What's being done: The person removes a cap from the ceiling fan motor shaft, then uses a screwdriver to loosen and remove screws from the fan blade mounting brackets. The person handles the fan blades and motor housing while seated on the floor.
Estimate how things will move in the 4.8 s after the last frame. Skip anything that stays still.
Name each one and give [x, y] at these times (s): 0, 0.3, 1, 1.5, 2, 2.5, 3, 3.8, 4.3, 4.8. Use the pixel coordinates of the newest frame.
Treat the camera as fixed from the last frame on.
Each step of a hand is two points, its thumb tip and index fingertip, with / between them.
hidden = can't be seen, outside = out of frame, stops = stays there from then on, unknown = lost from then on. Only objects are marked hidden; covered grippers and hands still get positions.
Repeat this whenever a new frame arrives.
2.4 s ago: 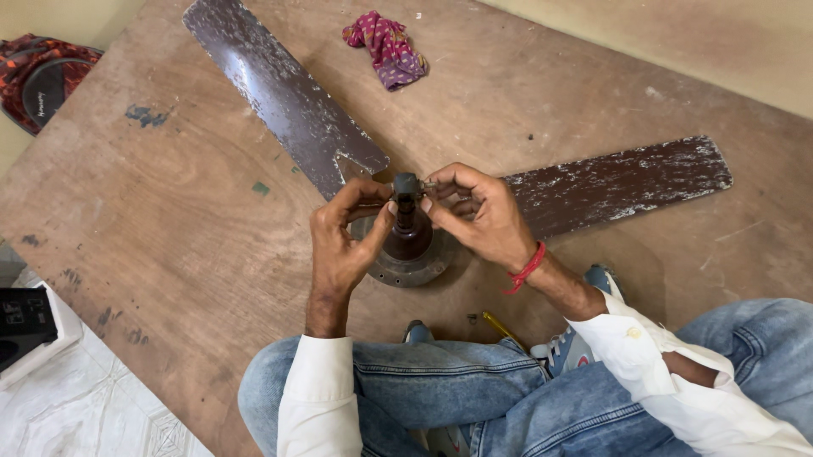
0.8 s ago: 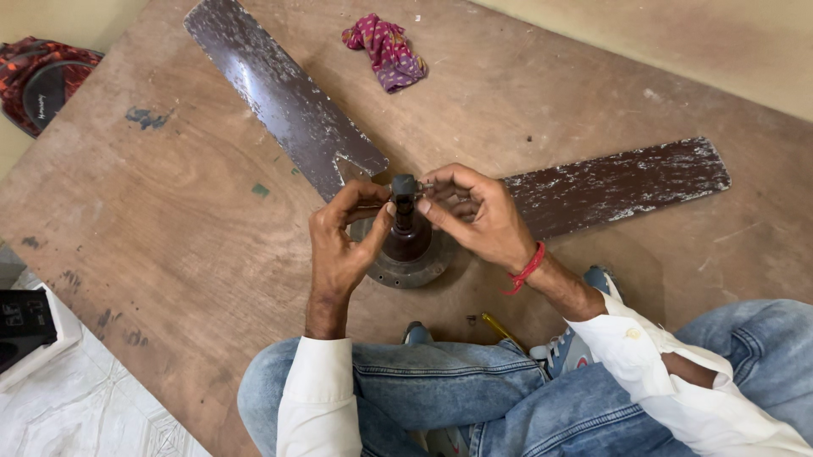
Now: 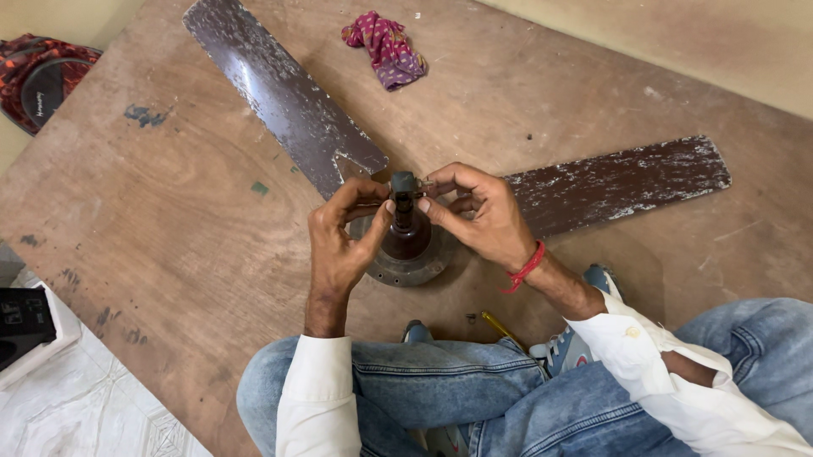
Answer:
black shackle cap with bolt: [403, 188] [402, 188] [401, 187] [402, 188] [402, 188] [403, 186] [402, 185] [401, 183] [399, 166] [395, 152]
left hand: [390, 203]/[386, 195] [391, 203]/[387, 196] [388, 202]/[386, 194] [390, 203]/[386, 196] [389, 204]/[384, 195] [390, 201]/[387, 195] [389, 203]/[385, 196] [389, 195]/[384, 188] [383, 189]/[380, 184] [382, 188]/[377, 182]
right hand: [424, 205]/[422, 186] [424, 207]/[423, 186] [427, 208]/[423, 183] [425, 204]/[422, 190] [425, 204]/[419, 193] [424, 206]/[420, 190] [428, 201]/[418, 192] [431, 197]/[418, 176] [448, 179]/[427, 176] [399, 169]/[396, 146]

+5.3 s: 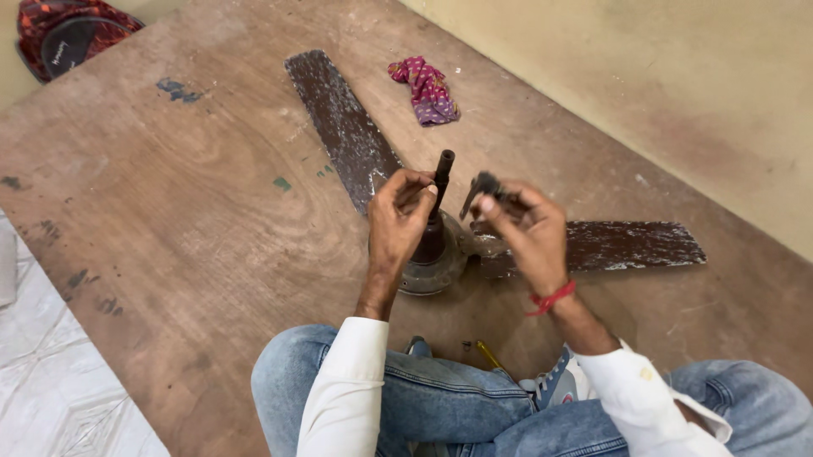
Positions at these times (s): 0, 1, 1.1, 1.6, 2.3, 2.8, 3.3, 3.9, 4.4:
black shackle cap with bolt: [483, 189] [460, 295] [453, 292] [278, 272] hidden hidden hidden hidden hidden
dark brown bell-shaped fan canopy: [429, 237] [429, 237] [429, 237] [429, 237] [429, 237] [429, 237] [432, 231] [475, 122] [276, 259]
left hand: [432, 188]/[430, 184] [440, 250]/[464, 265] [443, 253]/[456, 267] [255, 220]/[260, 252] [304, 315]/[302, 325] [312, 241]/[305, 229] [439, 209]/[423, 198] [453, 76]/[442, 70] [262, 228]/[246, 223]
right hand: [486, 202]/[486, 186] [459, 312]/[458, 286] [459, 310]/[459, 286] [502, 323]/[498, 311] [496, 313]/[491, 303] [493, 313]/[490, 304] [490, 311]/[486, 304] [487, 310]/[485, 304] [482, 320]/[481, 311]

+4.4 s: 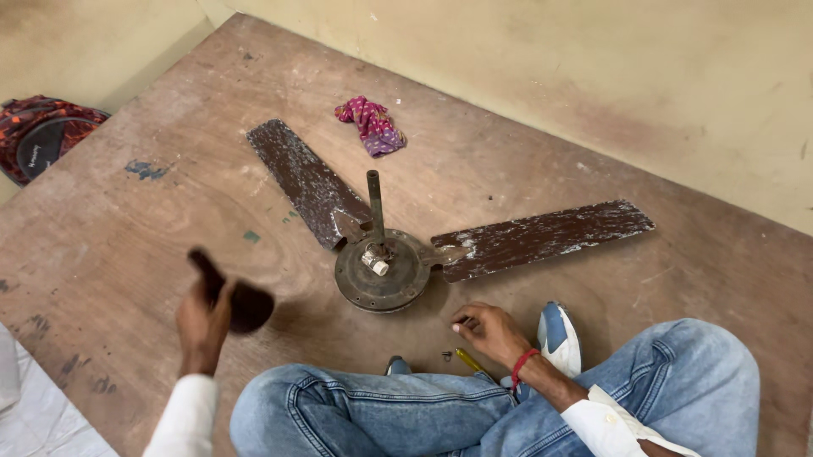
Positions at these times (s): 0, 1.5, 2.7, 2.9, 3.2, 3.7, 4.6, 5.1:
dark brown bell-shaped fan canopy: [239, 301] [198, 402] [198, 402] [198, 402] [230, 351] [235, 344] [209, 366] [214, 363]
yellow-handled screwdriver: [470, 362] [460, 354] [472, 315] [472, 324] [469, 325] [463, 326] [463, 324] [464, 319]
left hand: [233, 278]/[218, 276] [254, 365]/[198, 370] [212, 385]/[203, 383] [194, 335]/[135, 350] [236, 341]/[194, 342] [232, 338]/[218, 334] [202, 356]/[187, 363] [170, 340]/[155, 337]
right hand: [455, 329]/[453, 321] [464, 360]/[460, 345] [469, 314]/[464, 308] [472, 329]/[461, 319] [477, 331]/[455, 321] [461, 334]/[452, 319] [475, 330]/[466, 319] [463, 330]/[463, 311]

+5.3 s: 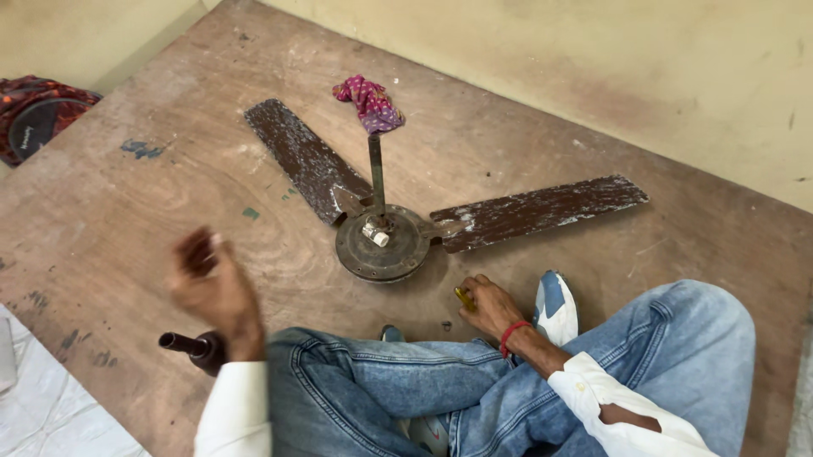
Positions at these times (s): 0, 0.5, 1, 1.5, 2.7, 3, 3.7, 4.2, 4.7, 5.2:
yellow-handled screwdriver: [464, 298] [468, 287] [465, 274] [473, 280] [463, 301] [463, 304] [464, 299] [420, 285] [411, 284] [408, 284]
left hand: [218, 238]/[209, 231] [387, 149]/[374, 136] [398, 184]/[402, 190] [399, 195]/[399, 221] [346, 164]/[365, 202] [340, 161]/[358, 199] [350, 162]/[361, 200] [381, 168]/[382, 206] [386, 168]/[384, 203] [388, 167]/[388, 204]
right hand: [464, 309]/[464, 292] [467, 299]/[472, 287] [461, 279]/[461, 268] [464, 282]/[462, 275] [458, 311]/[459, 297] [463, 311]/[452, 304] [462, 303]/[456, 297] [410, 289]/[407, 279] stops

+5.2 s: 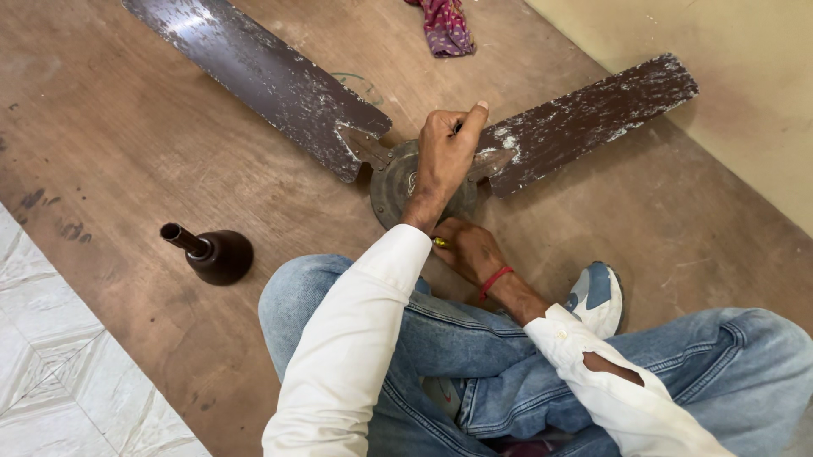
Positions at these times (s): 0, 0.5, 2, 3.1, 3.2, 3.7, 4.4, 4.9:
right hand: [434, 248]/[431, 237] [432, 249]/[436, 235] [462, 237]/[440, 215] [446, 233]/[447, 219] [445, 233]/[449, 219] [446, 234]/[449, 223] stops

